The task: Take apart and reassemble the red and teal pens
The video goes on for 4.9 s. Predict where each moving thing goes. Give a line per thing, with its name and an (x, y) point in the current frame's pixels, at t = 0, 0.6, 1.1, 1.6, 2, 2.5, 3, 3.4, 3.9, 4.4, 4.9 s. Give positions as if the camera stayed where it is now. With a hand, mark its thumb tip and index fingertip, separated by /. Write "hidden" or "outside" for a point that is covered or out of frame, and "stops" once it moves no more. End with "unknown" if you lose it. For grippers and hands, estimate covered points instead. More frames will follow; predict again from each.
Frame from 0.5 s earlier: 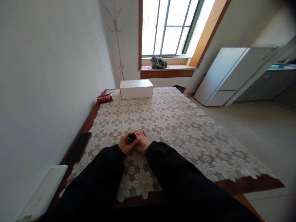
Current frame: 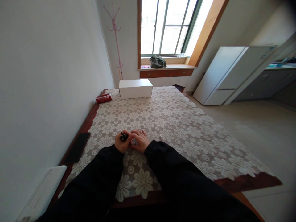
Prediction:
bunch of red and teal pens: (124, 137) (119, 129) (114, 131) (111, 131) (110, 129) (107, 134) stops
teal pen (barrel): hidden hidden hidden hidden hidden hidden (113, 127) (134, 134) (140, 135) stops
left hand: (134, 135)/(130, 137) (121, 132)/(121, 129) (117, 134)/(117, 127) (115, 133)/(111, 127) (115, 133)/(108, 131) (113, 133)/(109, 132) (116, 128)/(113, 129) (134, 132)/(132, 132) (134, 138)/(134, 135) stops
right hand: (129, 148)/(129, 136) (129, 147)/(129, 135) (130, 147)/(129, 136) (130, 147)/(129, 137) (130, 146)/(129, 137) (138, 139)/(136, 135) (140, 136)/(139, 135) (139, 138)/(137, 135) (146, 133)/(145, 134) stops

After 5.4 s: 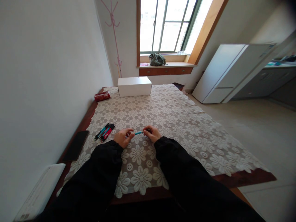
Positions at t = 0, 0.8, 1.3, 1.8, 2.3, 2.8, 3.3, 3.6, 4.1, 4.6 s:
right hand: (143, 131)/(144, 131) (142, 132)/(143, 132) (142, 133)/(143, 133) (143, 135)/(143, 134) (142, 136)/(138, 135) (145, 134)/(143, 133) (148, 133)/(145, 132) (142, 136)/(141, 133) (142, 136)/(141, 136) (145, 135)/(143, 135)

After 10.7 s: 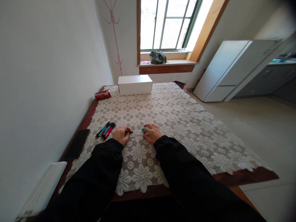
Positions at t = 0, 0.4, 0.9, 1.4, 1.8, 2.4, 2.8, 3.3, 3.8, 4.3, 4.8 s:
left hand: (128, 134)/(130, 132) (128, 134)/(131, 132) (131, 139)/(133, 138) (133, 137)/(132, 137) (133, 137)/(133, 136) (133, 137)/(133, 136) (134, 136)/(133, 135) (134, 137)/(134, 136) (135, 137)/(134, 136) (129, 132)/(130, 129) (130, 134)/(131, 133)

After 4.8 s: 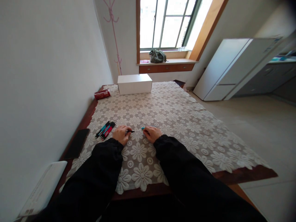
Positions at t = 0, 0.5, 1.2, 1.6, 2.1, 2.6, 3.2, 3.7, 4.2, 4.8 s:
black pen grip section: (130, 131) (132, 131) (134, 133) (135, 133) (134, 132) (135, 134) (135, 135) (134, 136) (132, 132) (131, 131)
left hand: (130, 133)/(131, 132) (131, 134)/(133, 132) (134, 135)/(135, 134) (135, 136)/(135, 134) (134, 135)/(134, 133) (135, 136)/(135, 134) (136, 138)/(136, 136) (136, 138)/(137, 136) (133, 135)/(135, 133) (132, 133)/(134, 131)

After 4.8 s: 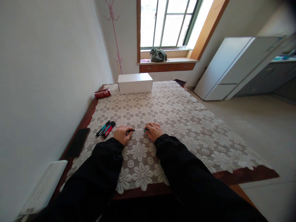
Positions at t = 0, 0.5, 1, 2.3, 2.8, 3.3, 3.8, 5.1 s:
teal pen (barrel): (146, 128) (146, 129) (145, 130) (141, 135) stops
black pen grip section: (131, 131) (131, 131) (133, 132) (135, 135) (135, 134) (137, 135) (135, 134) (135, 134)
left hand: (132, 132)/(134, 131) (133, 133)/(134, 132) (134, 135)/(135, 132) (137, 137)/(139, 135) (137, 137)/(138, 135) (137, 135)/(137, 136) (137, 137)/(139, 134) (138, 136)/(139, 135)
right hand: (146, 132)/(144, 130) (146, 131)/(145, 130) (144, 132)/(143, 131) (141, 137)/(140, 135) stops

